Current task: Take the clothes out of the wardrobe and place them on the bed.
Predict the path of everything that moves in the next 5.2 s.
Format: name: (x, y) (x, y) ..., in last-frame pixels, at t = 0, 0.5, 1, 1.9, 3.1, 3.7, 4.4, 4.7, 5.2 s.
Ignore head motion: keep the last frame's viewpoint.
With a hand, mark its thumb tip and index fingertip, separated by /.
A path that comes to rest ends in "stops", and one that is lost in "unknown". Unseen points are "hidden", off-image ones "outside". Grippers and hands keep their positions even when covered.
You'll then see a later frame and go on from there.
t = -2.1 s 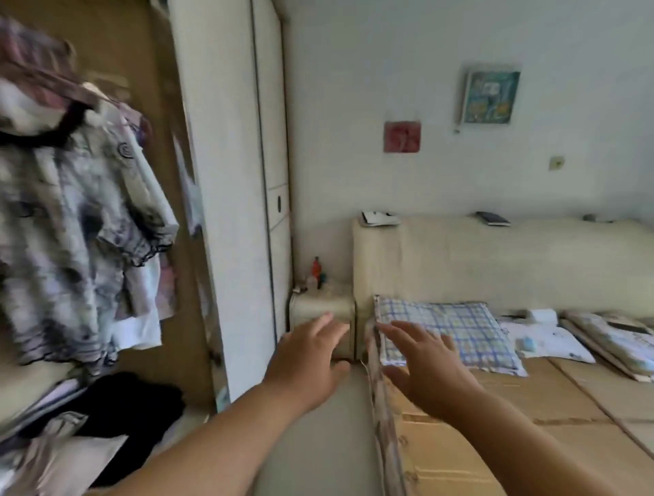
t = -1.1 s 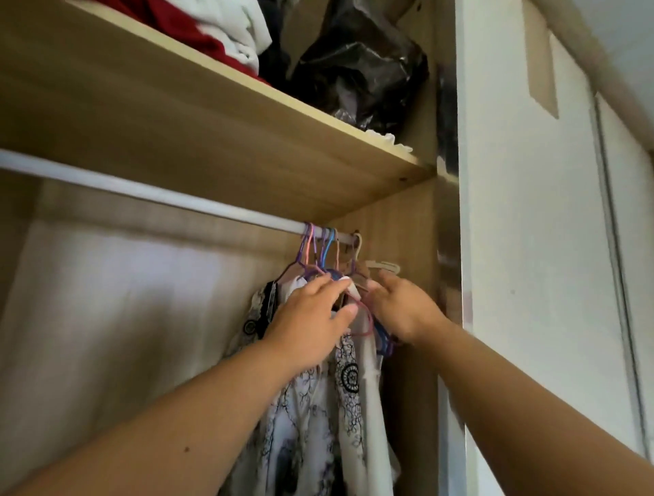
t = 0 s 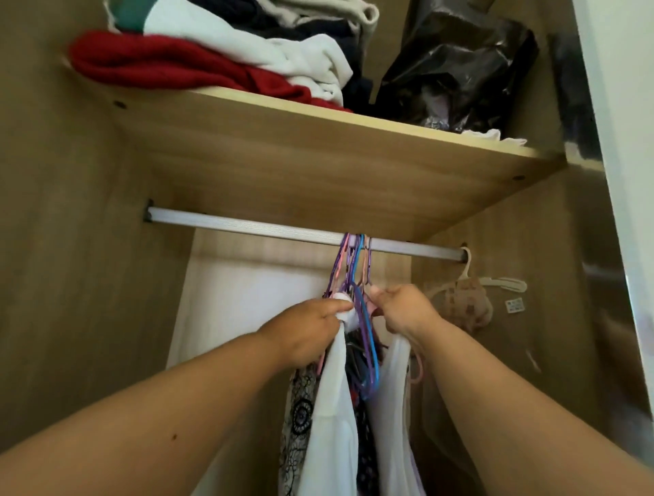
pink floral dress on purple hanger: hidden hidden (199, 404) (261, 398) hidden hidden hidden hidden hidden
white lettered tank top on pink hanger: (393, 419) (237, 409) (154, 419) (165, 438) outside hidden hidden hidden hidden
black-and-white checked camisole on blue hanger: (365, 440) (250, 432) (116, 422) hidden hidden hidden hidden hidden hidden
white collared shirt on purple hanger: (332, 419) (178, 424) (64, 445) (91, 455) (44, 462) stops
patterned blouse with black collar on hanger: (298, 424) (148, 430) (139, 435) (120, 445) hidden hidden hidden hidden hidden
left hand: (339, 315)/(355, 305) (234, 311)/(220, 286) (152, 300)/(146, 280) (204, 339)/(215, 295) unknown
right hand: (371, 285)/(371, 311) (244, 265)/(234, 287) (213, 277)/(204, 280) (279, 263)/(279, 274) unknown

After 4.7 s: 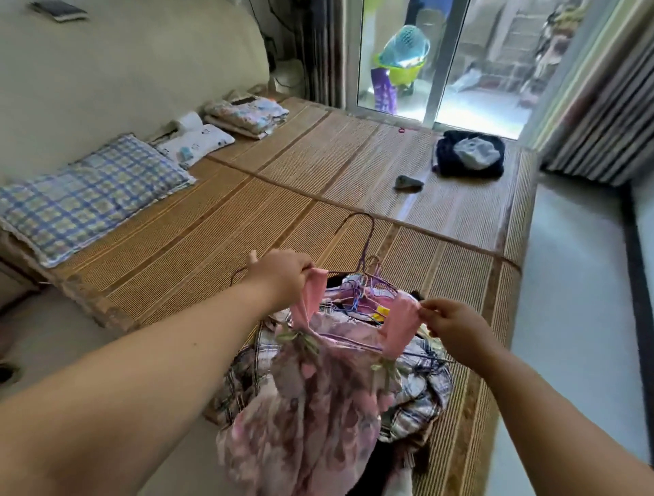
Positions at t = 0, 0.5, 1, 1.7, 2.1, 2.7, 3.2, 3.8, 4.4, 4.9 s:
pink floral dress on purple hanger: (322, 404) (355, 360) (352, 368) stops
left hand: (310, 262)/(314, 272) (339, 298)/(332, 277) (295, 285)/(286, 252) unknown
right hand: (417, 311)/(413, 317) (402, 308)/(396, 307) (311, 276)/(306, 249) unknown

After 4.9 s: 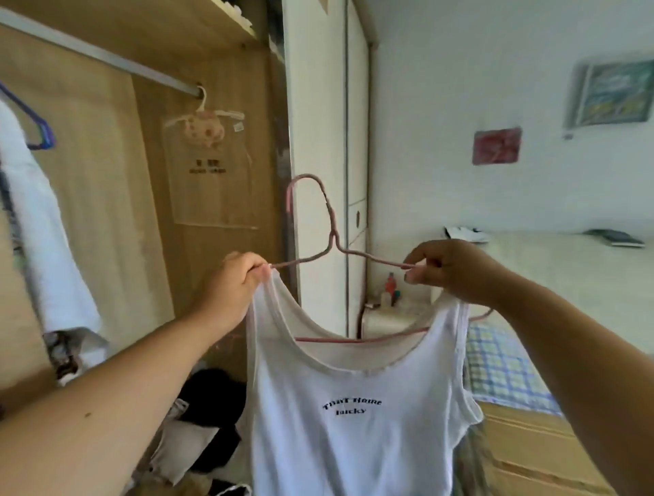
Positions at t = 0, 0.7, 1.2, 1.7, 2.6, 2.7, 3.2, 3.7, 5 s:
white lettered tank top on pink hanger: (356, 419) outside hidden hidden hidden hidden hidden hidden hidden
black-and-white checked camisole on blue hanger: hidden hidden hidden hidden hidden hidden hidden (104, 255) (106, 233)
left hand: (266, 264)/(272, 271) outside unknown

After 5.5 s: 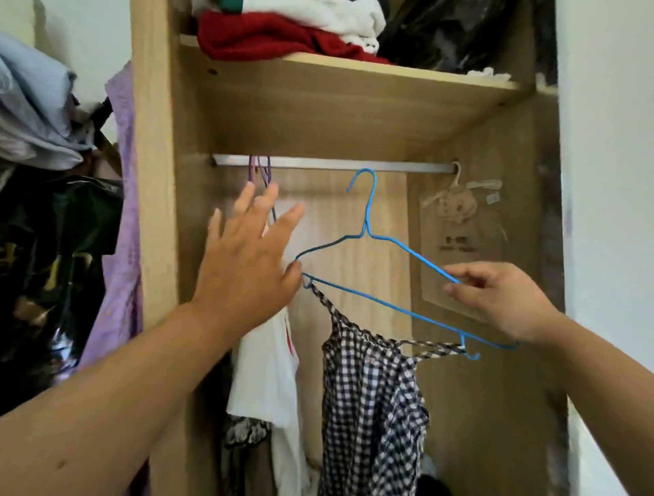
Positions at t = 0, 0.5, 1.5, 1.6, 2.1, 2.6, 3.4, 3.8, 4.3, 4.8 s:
black-and-white checked camisole on blue hanger: (370, 404) outside hidden hidden hidden hidden hidden hidden hidden hidden
left hand: (294, 263)/(291, 205) (386, 440)/(391, 446) unknown
right hand: (440, 287)/(433, 278) outside unknown

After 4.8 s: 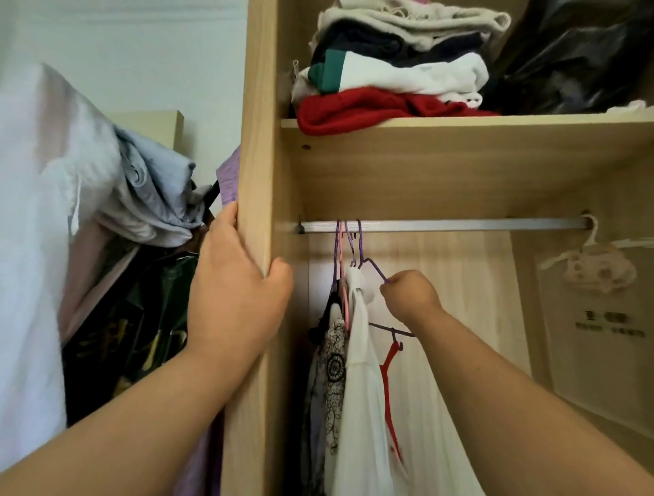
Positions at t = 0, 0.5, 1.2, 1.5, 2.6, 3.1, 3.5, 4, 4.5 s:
red-trimmed white camisole on purple hanger: (393, 419) (415, 432) outside hidden hidden hidden hidden hidden hidden
left hand: (274, 257)/(237, 198) (275, 257)/(235, 199) (487, 421)/(476, 335) outside unknown
right hand: (393, 293)/(391, 299) (437, 267)/(430, 268) outside unknown

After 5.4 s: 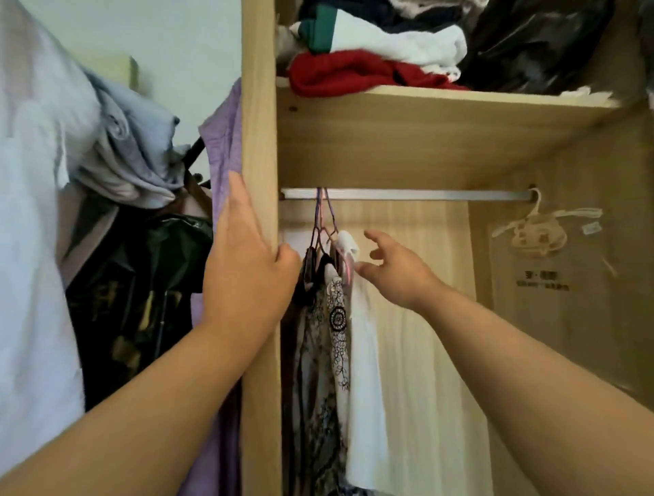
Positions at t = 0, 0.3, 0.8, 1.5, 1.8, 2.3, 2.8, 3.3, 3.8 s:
white collared shirt on purple hanger: (366, 378) (365, 353) (409, 351) (545, 436) outside hidden hidden hidden hidden
left hand: (282, 243)/(229, 168) (283, 243)/(231, 171) (286, 243)/(232, 169) (419, 301)/(397, 230) (531, 406)/(517, 353) outside unknown
right hand: (352, 261)/(363, 229) (347, 249)/(352, 231) (376, 224)/(372, 232) (591, 294)/(576, 281) outside unknown

